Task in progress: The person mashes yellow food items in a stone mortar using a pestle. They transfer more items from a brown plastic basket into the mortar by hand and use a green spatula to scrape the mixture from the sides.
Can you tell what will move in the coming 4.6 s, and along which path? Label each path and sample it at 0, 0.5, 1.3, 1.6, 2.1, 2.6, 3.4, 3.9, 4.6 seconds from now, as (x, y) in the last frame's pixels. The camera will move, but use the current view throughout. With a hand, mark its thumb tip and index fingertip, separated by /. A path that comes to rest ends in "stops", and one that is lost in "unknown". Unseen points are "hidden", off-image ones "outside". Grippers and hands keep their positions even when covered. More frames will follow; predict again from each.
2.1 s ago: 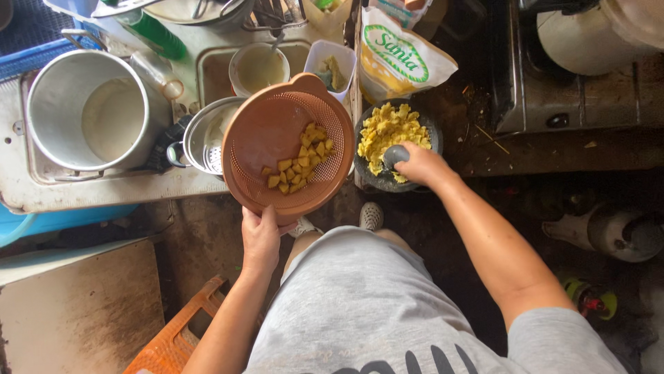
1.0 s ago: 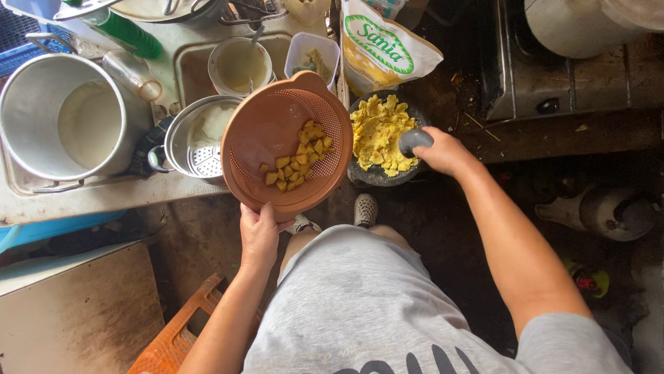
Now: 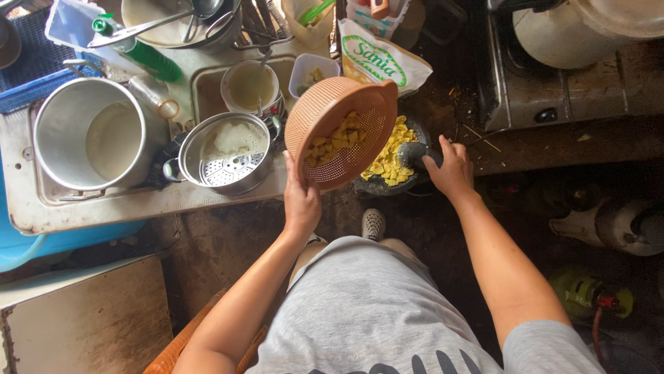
brown plastic colander basket: (340, 133) (379, 124) (373, 121) (373, 120) (376, 120) (385, 119) (386, 123) (382, 121) (350, 113)
bunch of yellow food chunks: (336, 140) (358, 150) (383, 161) (377, 160) (371, 163) (364, 170) (366, 168) (367, 166) (377, 160)
left hand: (313, 178)/(283, 147) (335, 168)/(322, 133) (339, 165)/(320, 134) (337, 161)/(319, 133) (339, 166)/(320, 133) (346, 163)/(329, 131) (342, 168)/(328, 134) (339, 167)/(325, 133) (320, 158)/(300, 131)
right hand: (426, 160)/(443, 136) (414, 123)/(411, 123) (413, 135)/(421, 126) (388, 158)/(388, 132) (381, 163)/(375, 143) (361, 155)/(354, 136) (356, 138)/(366, 123) (380, 166)/(373, 145) (390, 172)/(379, 156)

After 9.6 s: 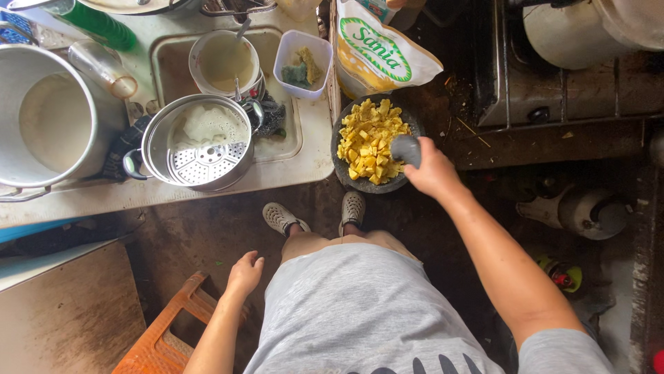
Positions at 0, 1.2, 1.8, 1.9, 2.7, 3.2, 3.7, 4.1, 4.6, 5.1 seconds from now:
gray stone pestle: (407, 151) (408, 141) (410, 164) (399, 165) (391, 169) (399, 166) (404, 158) (392, 160) (391, 149) (390, 142)
right hand: (407, 166)/(423, 139) (411, 158)/(413, 130) (405, 178)/(416, 154) (397, 179)/(414, 151) (403, 191)/(389, 160) (404, 179)/(410, 145) (407, 169)/(406, 153) (397, 166)/(397, 141) (399, 159)/(399, 127) (396, 156)/(395, 124)

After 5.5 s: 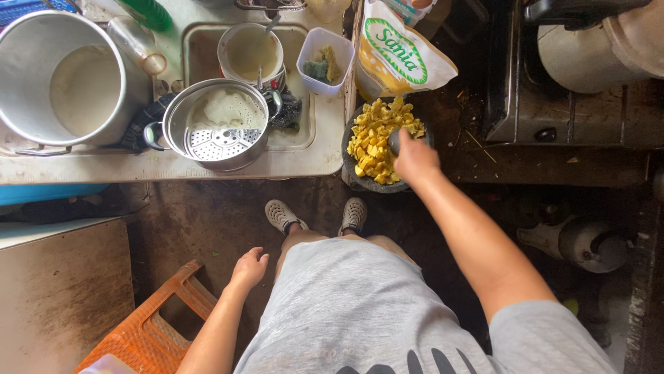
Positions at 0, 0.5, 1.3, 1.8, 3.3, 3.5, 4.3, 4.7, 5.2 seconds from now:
gray stone pestle: (399, 142) (400, 145) (398, 153) (397, 154) (405, 160) (399, 165) (400, 159) (394, 146) (397, 143)
right hand: (405, 158)/(408, 132) (410, 164)/(413, 132) (406, 171)/(404, 140) (407, 172)/(402, 139) (405, 174)/(414, 143) (394, 188)/(400, 157) (403, 170)/(402, 143) (400, 162)/(399, 131) (403, 157)/(409, 126)

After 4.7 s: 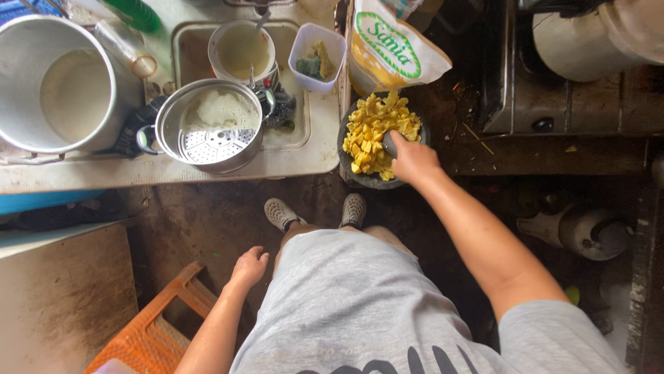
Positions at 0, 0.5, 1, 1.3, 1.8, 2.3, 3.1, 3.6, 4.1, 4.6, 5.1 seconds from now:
gray stone pestle: (394, 144) (396, 141) (408, 149) (405, 138) (405, 170) (405, 170) (405, 170) (405, 170) (404, 168) (402, 165) (387, 149)
left hand: (267, 256)/(260, 248) (269, 256)/(262, 249) (268, 257)/(261, 250) (274, 238)/(269, 231) (298, 211)/(294, 201) (285, 238)/(279, 229) (277, 248)/(272, 239) (275, 250)/(269, 242) (275, 252)/(269, 243) (277, 249)/(272, 239) (279, 243)/(274, 235)
right hand: (400, 161)/(399, 130) (403, 155)/(409, 125) (408, 157)/(419, 130) (406, 155)/(413, 124) (405, 139)/(403, 115) (403, 125)/(395, 113) (386, 123)/(378, 105) (377, 121)/(367, 104) (375, 133)/(362, 121) (401, 185)/(412, 150) (395, 164)/(394, 135)

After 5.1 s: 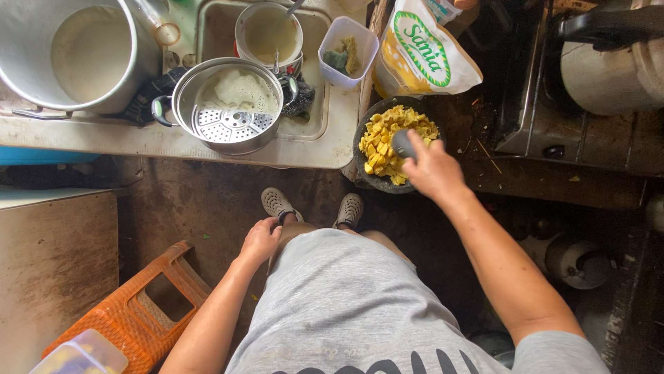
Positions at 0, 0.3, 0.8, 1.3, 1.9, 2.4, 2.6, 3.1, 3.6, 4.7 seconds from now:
gray stone pestle: (405, 145) (405, 146) (409, 149) (429, 139) (416, 148) (419, 147) (400, 139) (417, 133) (412, 133) (406, 135)
right hand: (410, 162)/(412, 133) (408, 165)/(408, 136) (405, 162)/(416, 136) (426, 141)/(434, 127) (414, 155)/(425, 134) (415, 157)/(426, 135) (398, 155)/(399, 125) (415, 138)/(421, 116) (409, 137)/(416, 115) (403, 140)/(409, 118)

